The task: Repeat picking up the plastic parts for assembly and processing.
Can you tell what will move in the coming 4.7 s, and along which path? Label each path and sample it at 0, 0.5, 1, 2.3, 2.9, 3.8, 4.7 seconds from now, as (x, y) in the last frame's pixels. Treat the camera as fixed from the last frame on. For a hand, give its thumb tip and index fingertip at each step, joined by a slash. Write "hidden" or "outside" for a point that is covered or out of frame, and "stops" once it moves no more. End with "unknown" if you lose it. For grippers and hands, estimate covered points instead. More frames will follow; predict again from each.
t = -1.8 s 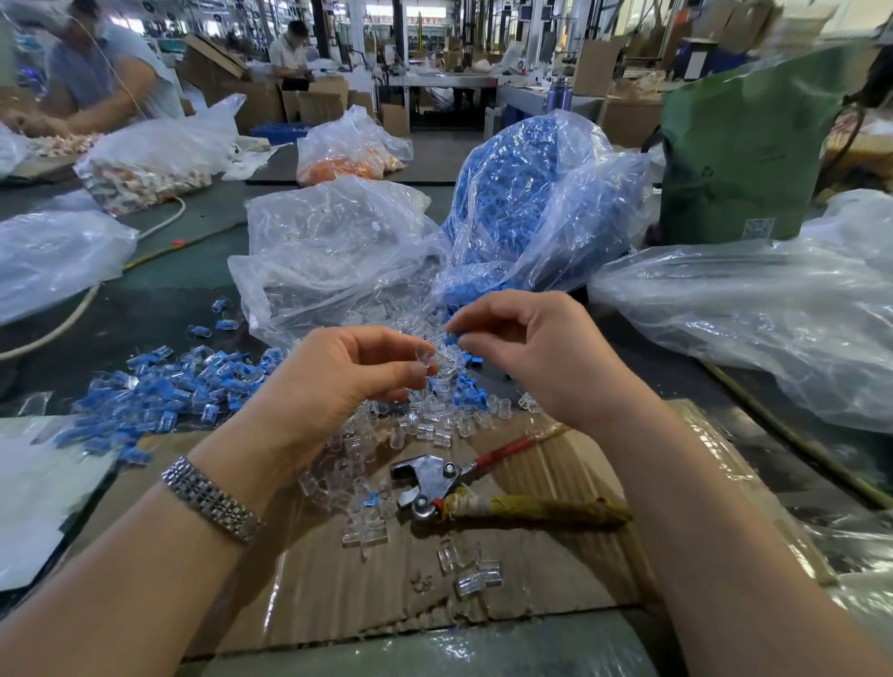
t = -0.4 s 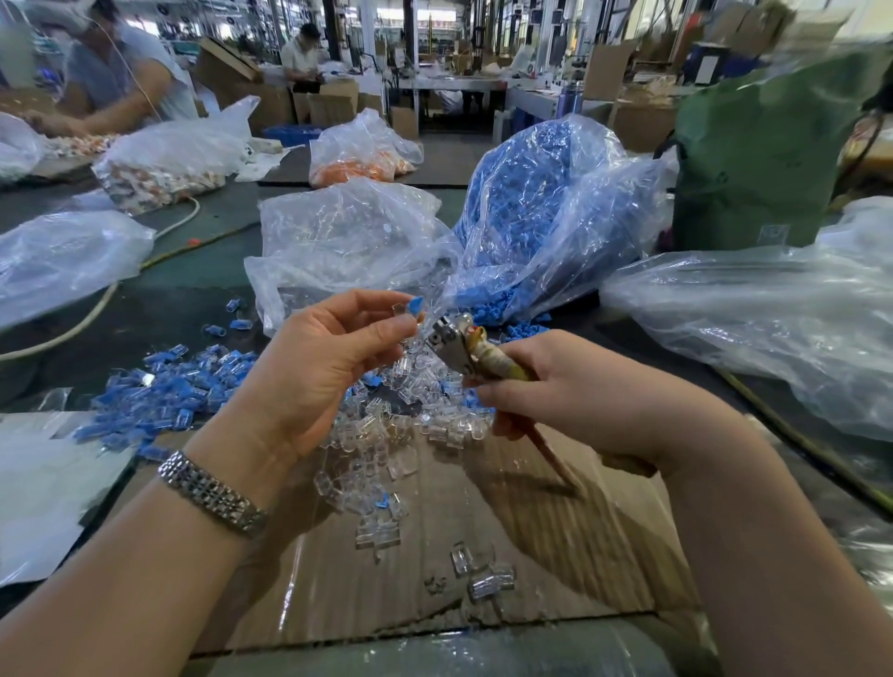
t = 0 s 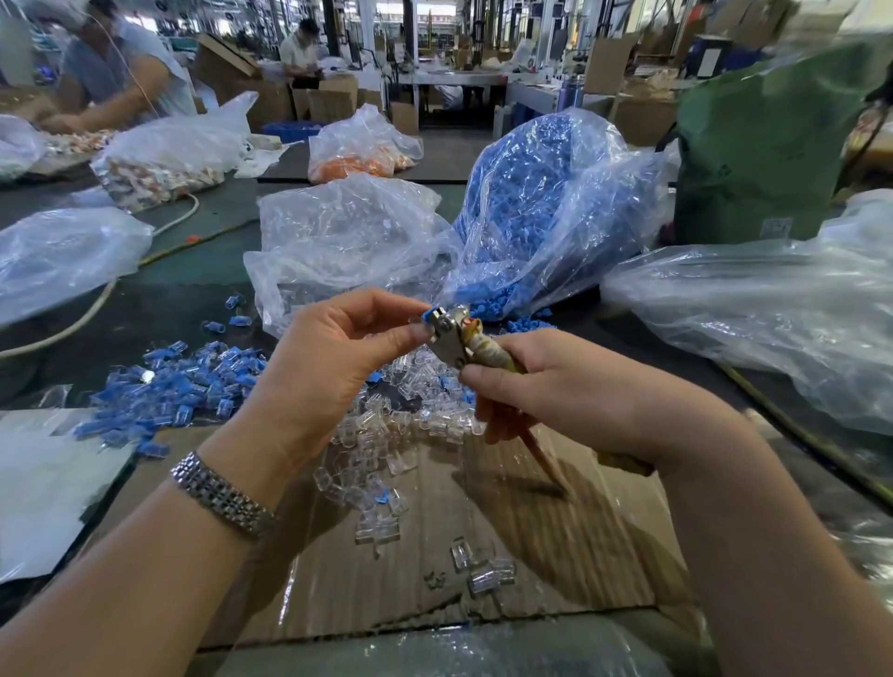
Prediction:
pliers with red and yellow handles: (495, 366) (493, 382) (485, 495) (492, 489) (492, 489) (492, 489) (481, 424)
clear plastic housing: (420, 321) (397, 312) hidden hidden hidden hidden hidden
clear plastic housing: hidden hidden hidden (427, 350) (429, 350) (436, 341) (402, 317)
small blue plastic insert: hidden hidden hidden hidden hidden (449, 344) (411, 313)
left hand: (425, 335)/(434, 310) (402, 324)/(403, 301) (413, 382)/(425, 373) (410, 355)/(418, 345) (419, 366)/(432, 342) (431, 367)/(447, 345) (403, 335)/(409, 308)
right hand: (457, 368)/(485, 397) (447, 404)/(487, 410) (474, 534)/(464, 464) (489, 398)/(480, 390) (488, 341)/(496, 347) (456, 338)/(460, 341) (475, 454)/(488, 437)

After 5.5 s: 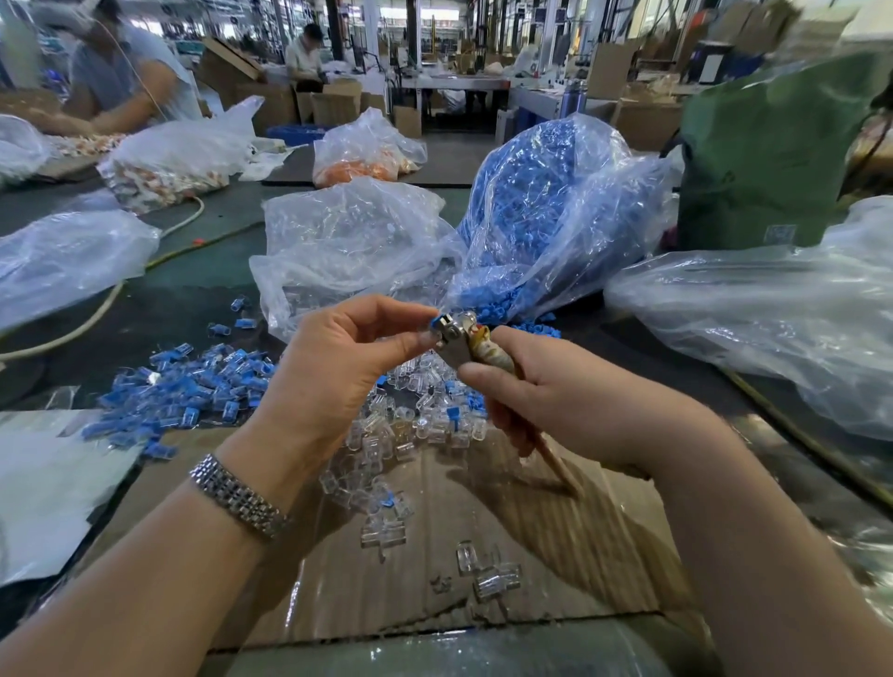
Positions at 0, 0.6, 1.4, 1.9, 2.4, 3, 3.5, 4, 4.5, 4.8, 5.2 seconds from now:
pliers with red and yellow handles: (495, 366) (490, 475) (496, 482) (496, 482) (496, 482) (496, 482) (496, 482) (492, 398) (490, 361) stops
clear plastic housing: hidden hidden hidden (414, 390) (432, 356) (437, 351) (428, 340) (405, 314) (419, 320) (422, 324) (426, 333)
small blue plastic insert: hidden hidden hidden (464, 388) (458, 342) (451, 339) (438, 337) (414, 310) (426, 314) (428, 317) (431, 326)
left hand: (432, 339)/(440, 316) (360, 352)/(381, 343) (417, 408)/(423, 402) (419, 391)/(429, 383) (434, 370)/(441, 357) (440, 368)/(444, 351) (423, 361)/(433, 340) (404, 330)/(410, 311) (425, 334)/(427, 308) (426, 332)/(430, 311) (431, 342)/(434, 322)
right hand: (455, 367)/(484, 385) (488, 508)/(481, 458) (448, 397)/(460, 395) (462, 381)/(469, 387) (466, 336)/(470, 338) (456, 333)/(458, 331) (520, 517)/(494, 443) (485, 432)/(502, 428) (475, 371)/(476, 401) (452, 363)/(479, 391) (454, 367)/(485, 394)

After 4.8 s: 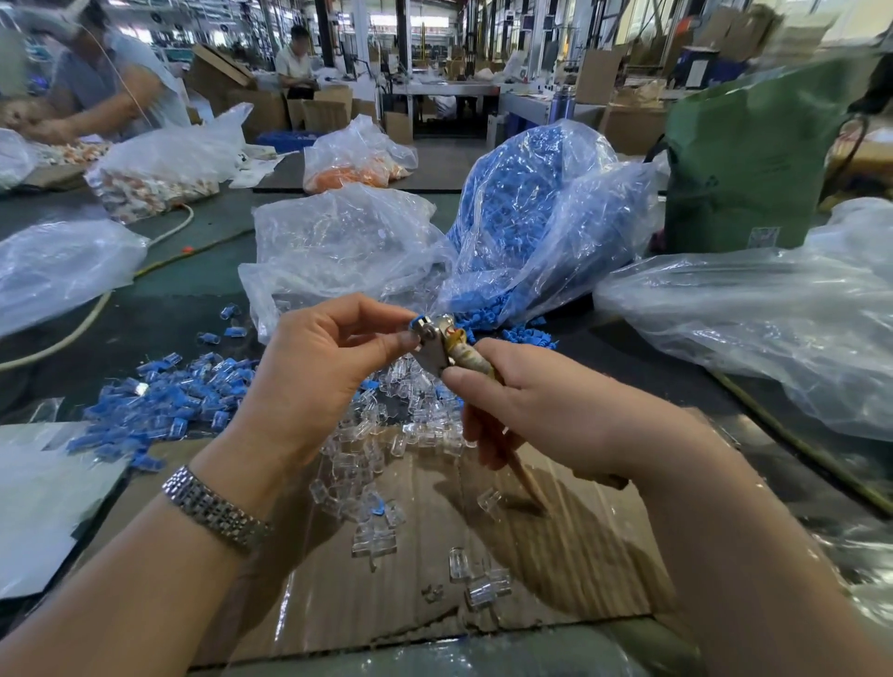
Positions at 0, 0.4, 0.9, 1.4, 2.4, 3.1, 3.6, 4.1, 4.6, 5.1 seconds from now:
pliers with red and yellow handles: (477, 367) (480, 372) (476, 461) (469, 477) (469, 477) (469, 477) (469, 477) (469, 477) (469, 477) (466, 415)
clear plastic housing: hidden hidden hidden hidden (424, 378) (433, 347) (432, 347) (419, 351) (409, 340) (384, 316)
small blue plastic insert: hidden hidden hidden hidden hidden (446, 328) (428, 337) (424, 347) (419, 335) (392, 310)
left hand: (414, 339)/(418, 318) (419, 348)/(422, 329) (420, 352)/(417, 319) (409, 351)/(421, 324) (416, 374)/(423, 362) (421, 363)/(433, 343) (414, 355)/(420, 341) (411, 362)/(424, 345) (405, 351)/(418, 337) (380, 332)/(394, 311)
right hand: (440, 370)/(468, 397) (443, 374)/(474, 400) (472, 498)/(464, 445) (461, 390)/(472, 399) (501, 358)/(502, 364) (451, 315)/(448, 319) (432, 327)/(433, 334) (430, 342)/(428, 339) (474, 474)/(463, 405) (456, 439)/(474, 433)

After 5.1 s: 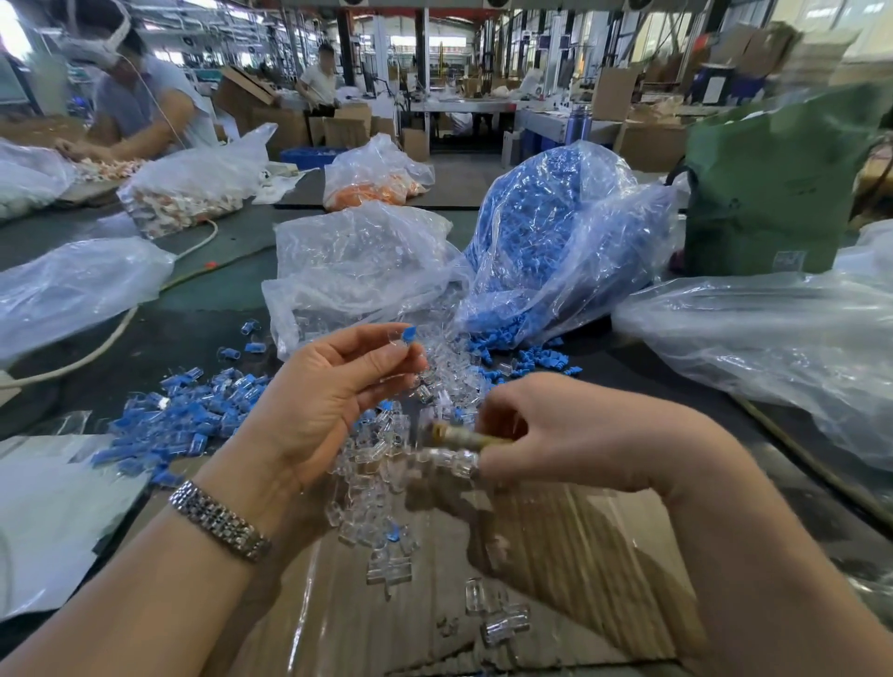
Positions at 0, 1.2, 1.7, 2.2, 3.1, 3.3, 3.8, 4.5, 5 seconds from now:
pliers with red and yellow handles: (481, 441) (482, 388) (475, 507) (480, 517) stops
clear plastic housing: (400, 339) (415, 353) hidden hidden hidden hidden hidden hidden hidden
clear plastic housing: hidden hidden hidden hidden hidden (422, 386) (442, 381) (435, 380) (418, 363)
small blue plastic insert: hidden hidden hidden hidden hidden hidden (469, 359) (444, 383) (427, 360)
left hand: (396, 355)/(411, 335) (414, 364)/(422, 340) (378, 381)/(393, 376) (416, 409)/(417, 400) (422, 403)/(418, 405) (424, 403)/(432, 377) (431, 387)/(444, 371) (432, 395)/(447, 376) (413, 378)/(429, 360)
right hand: (472, 466)/(489, 460) (440, 396)/(473, 417) (471, 552)/(455, 484) (513, 369)/(506, 372) (510, 392)/(489, 382) (510, 392)/(503, 383) (470, 371)/(473, 359) (451, 385)/(446, 374) (484, 567)/(457, 484)

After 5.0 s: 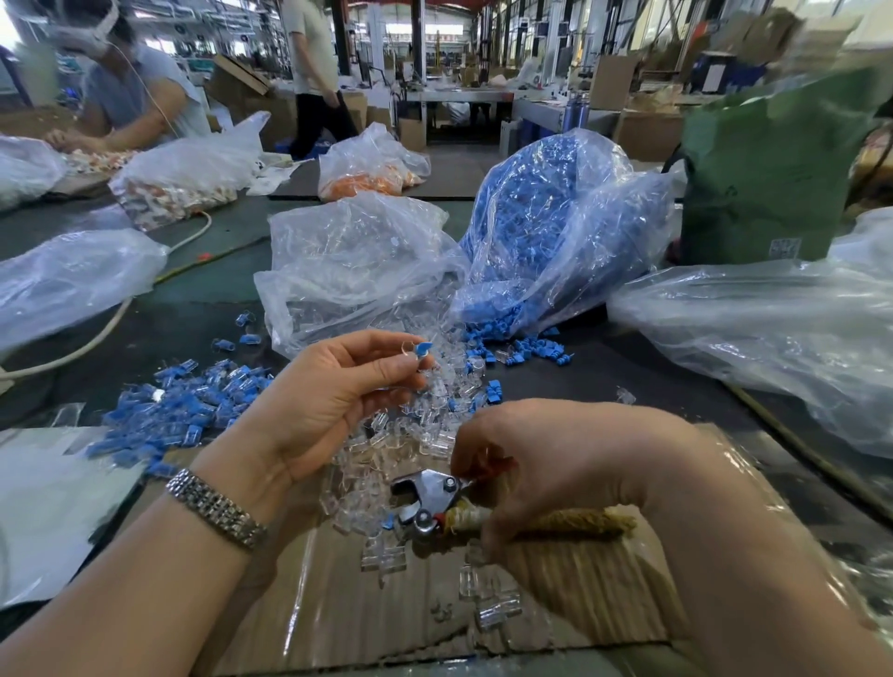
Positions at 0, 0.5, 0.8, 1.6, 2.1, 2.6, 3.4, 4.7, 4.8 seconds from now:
pliers with red and yellow handles: (472, 508) (490, 384) (483, 374) (469, 459) (463, 517) (469, 512) stops
clear plastic housing: (412, 352) (391, 329) (411, 339) hidden hidden hidden hidden hidden hidden
small blue plastic insert: (421, 349) (402, 325) (418, 333) hidden hidden hidden hidden hidden hidden
clear plastic housing: hidden hidden hidden hidden hidden (409, 375) (424, 355) (411, 349) (410, 347)
small blue plastic insert: hidden hidden hidden hidden hidden hidden (471, 335) (420, 346) (420, 344)
left hand: (407, 367)/(423, 349) (392, 344)/(404, 322) (411, 351)/(420, 327) (365, 353)/(375, 335) (415, 390)/(422, 380) (403, 380)/(414, 378) (417, 375)/(428, 357) (408, 367)/(422, 340) (405, 364)/(419, 341)
right hand: (478, 552)/(452, 472) (474, 403)/(486, 419) (457, 389)/(475, 416) (449, 499)/(478, 458) (442, 548)/(441, 486) (520, 387)/(503, 387) (474, 337)/(483, 342) (495, 549)/(463, 478) (489, 547)/(456, 477)

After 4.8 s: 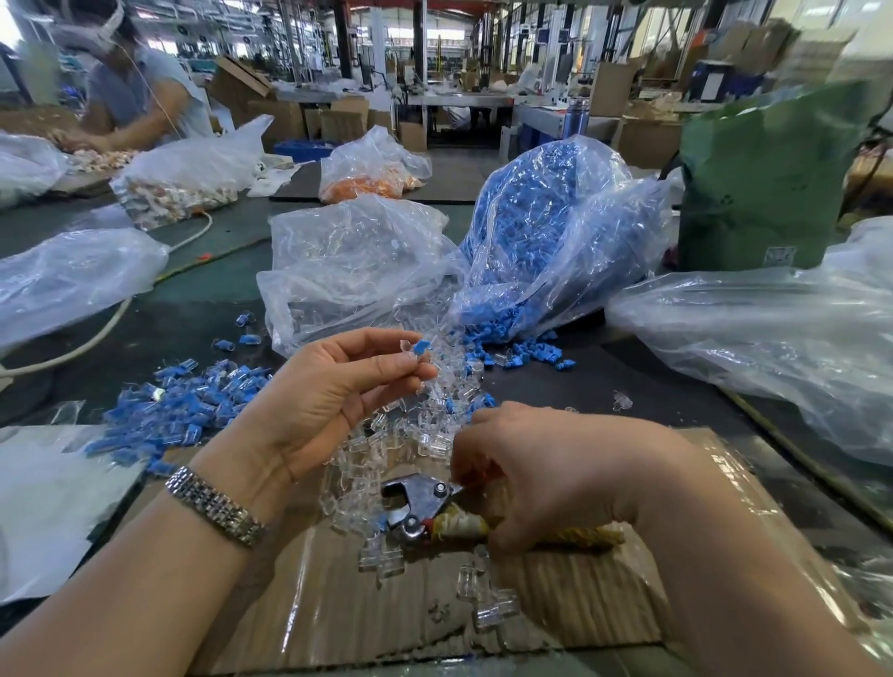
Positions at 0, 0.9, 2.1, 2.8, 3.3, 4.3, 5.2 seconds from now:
pliers with red and yellow handles: (467, 512) (486, 383) (471, 504) (475, 512) stops
clear plastic housing: hidden hidden hidden hidden (412, 375) (431, 371) (415, 353)
small blue plastic insert: hidden hidden hidden hidden hidden (438, 372) (426, 351)
left hand: (405, 366)/(420, 343) (410, 357)/(417, 334) (372, 373)/(380, 366) (404, 375)/(407, 377) (409, 379)/(413, 374) (433, 381)/(444, 364) (412, 372)/(424, 353)
right hand: (486, 548)/(454, 479) (454, 394)/(481, 421) (465, 540)/(463, 479) (495, 384)/(496, 383) (488, 400)/(475, 397) (449, 370)/(437, 366) (494, 551)/(468, 483)

